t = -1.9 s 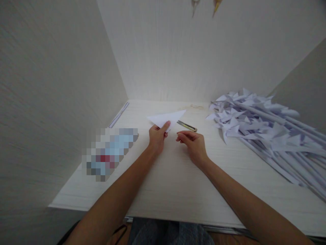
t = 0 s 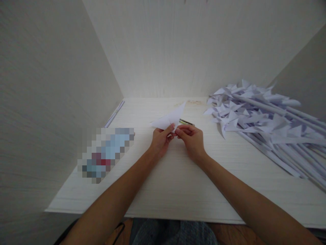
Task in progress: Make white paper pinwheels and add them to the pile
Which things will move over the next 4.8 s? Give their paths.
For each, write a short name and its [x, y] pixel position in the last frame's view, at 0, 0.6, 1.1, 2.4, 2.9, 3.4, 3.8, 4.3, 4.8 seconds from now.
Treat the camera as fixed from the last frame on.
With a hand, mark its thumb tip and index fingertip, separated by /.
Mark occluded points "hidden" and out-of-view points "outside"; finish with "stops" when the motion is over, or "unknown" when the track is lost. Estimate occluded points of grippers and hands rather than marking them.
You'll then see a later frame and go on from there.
white paper pinwheel: [170, 118] [176, 124] [176, 125] [181, 135] [181, 133] [181, 133] [181, 136] [182, 141] [182, 143]
left hand: [177, 124]/[173, 125] [175, 125]/[172, 126] [172, 133]/[173, 124] [179, 139]/[182, 129] [180, 139]/[179, 129] [180, 139]/[179, 128] [180, 139]/[178, 129] [181, 140]/[181, 131] [180, 140]/[181, 132]
right hand: [175, 129]/[176, 129] [178, 130]/[177, 129] [190, 128]/[191, 125] [186, 133]/[182, 135] [185, 135]/[181, 138] [187, 137]/[180, 139] [185, 138]/[178, 141] stops

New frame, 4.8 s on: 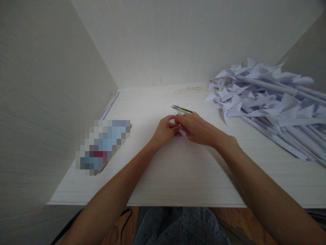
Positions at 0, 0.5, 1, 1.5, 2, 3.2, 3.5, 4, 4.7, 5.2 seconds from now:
white paper pinwheel: [181, 131] [181, 130] [179, 126] [177, 124] [179, 121] [181, 124] [184, 124] [186, 124] [188, 126] [188, 127]
left hand: [179, 129]/[180, 121] [181, 129]/[180, 118] [180, 128]/[180, 116] [181, 128]/[180, 117] [180, 126]/[175, 114] [173, 125]/[177, 119] [169, 138]/[180, 129] [168, 134]/[180, 130] [178, 142]/[184, 137] [180, 139]/[182, 140]
right hand: [184, 127]/[177, 128] [185, 127]/[180, 128] [185, 126]/[181, 128] [183, 127]/[179, 130] [187, 123]/[182, 127] [191, 121]/[191, 123] [195, 119]/[195, 121] stops

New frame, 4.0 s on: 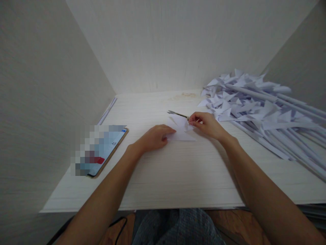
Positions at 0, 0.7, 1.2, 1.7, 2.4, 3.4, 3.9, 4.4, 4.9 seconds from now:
white paper pinwheel: [181, 129] [183, 131] [183, 131] [184, 132] [183, 131] [180, 136] [179, 136] [178, 136] [174, 133]
left hand: [164, 138]/[176, 134] [173, 145]/[179, 141] [176, 142]/[177, 144] [175, 147]/[180, 146] [183, 135]/[180, 135] [179, 135]/[179, 132] [178, 134]/[177, 130] [175, 131]/[178, 127] [158, 132]/[168, 133]
right hand: [190, 123]/[189, 125] [190, 124]/[189, 126] [190, 123]/[190, 125] [190, 124]/[190, 125] [188, 123]/[189, 125] [182, 127]/[181, 129] [181, 130]/[179, 133] [184, 128]/[182, 131] [186, 127]/[185, 130]

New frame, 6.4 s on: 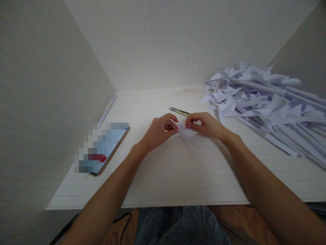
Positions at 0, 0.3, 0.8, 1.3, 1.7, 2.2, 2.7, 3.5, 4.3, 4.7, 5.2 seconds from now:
white paper pinwheel: [185, 132] [185, 133] [185, 133] [185, 134] [185, 135] [186, 135] [186, 136] [186, 137] stops
left hand: [178, 132]/[179, 126] [178, 131]/[178, 132] [179, 135]/[175, 132] [179, 133]/[178, 133] [176, 135]/[176, 129] [177, 135]/[177, 128] [178, 136]/[179, 127] [178, 134]/[178, 125] stops

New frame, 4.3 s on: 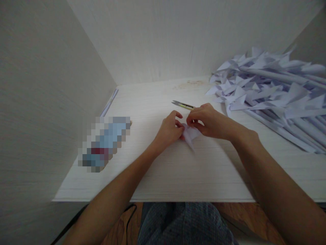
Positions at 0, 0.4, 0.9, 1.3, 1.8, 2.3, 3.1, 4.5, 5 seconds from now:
white paper pinwheel: [189, 133] [189, 132] [188, 134] [189, 134] [190, 132] [190, 131] [190, 133] [187, 132] [183, 119]
left hand: [182, 129]/[183, 119] [181, 128]/[181, 118] [181, 128]/[180, 119] [181, 128]/[181, 120] [184, 129]/[185, 124] [184, 130]/[183, 123] [185, 129]/[182, 123] [180, 124]/[179, 126] [177, 115]/[178, 117]
right hand: [194, 124]/[192, 130] [195, 121]/[190, 127] [192, 124]/[189, 130] [192, 124]/[188, 130] [194, 122]/[190, 126] [195, 122]/[189, 126] [195, 123]/[190, 128] [191, 125]/[189, 130] [188, 119]/[185, 123]

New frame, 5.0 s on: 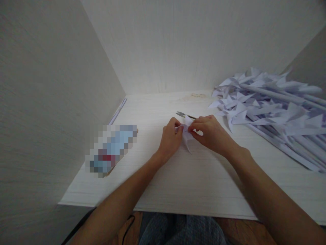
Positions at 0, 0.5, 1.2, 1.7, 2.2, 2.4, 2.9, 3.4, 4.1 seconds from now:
white paper pinwheel: [186, 131] [184, 124] [184, 123] [184, 123] [185, 123] [184, 122] [186, 121] [185, 123] [188, 123]
left hand: [182, 127]/[182, 128] [181, 123]/[184, 119] [181, 122]/[183, 118] [180, 122]/[183, 118] [180, 122]/[184, 118] [179, 122]/[183, 117] [180, 122]/[184, 117] stops
right hand: [192, 130]/[189, 134] [189, 127]/[186, 131] [188, 126]/[185, 130] [190, 126]/[187, 130] [189, 126]/[187, 130] [190, 126]/[187, 130] [190, 125]/[187, 129] [187, 127]/[185, 130] [186, 125]/[197, 113]

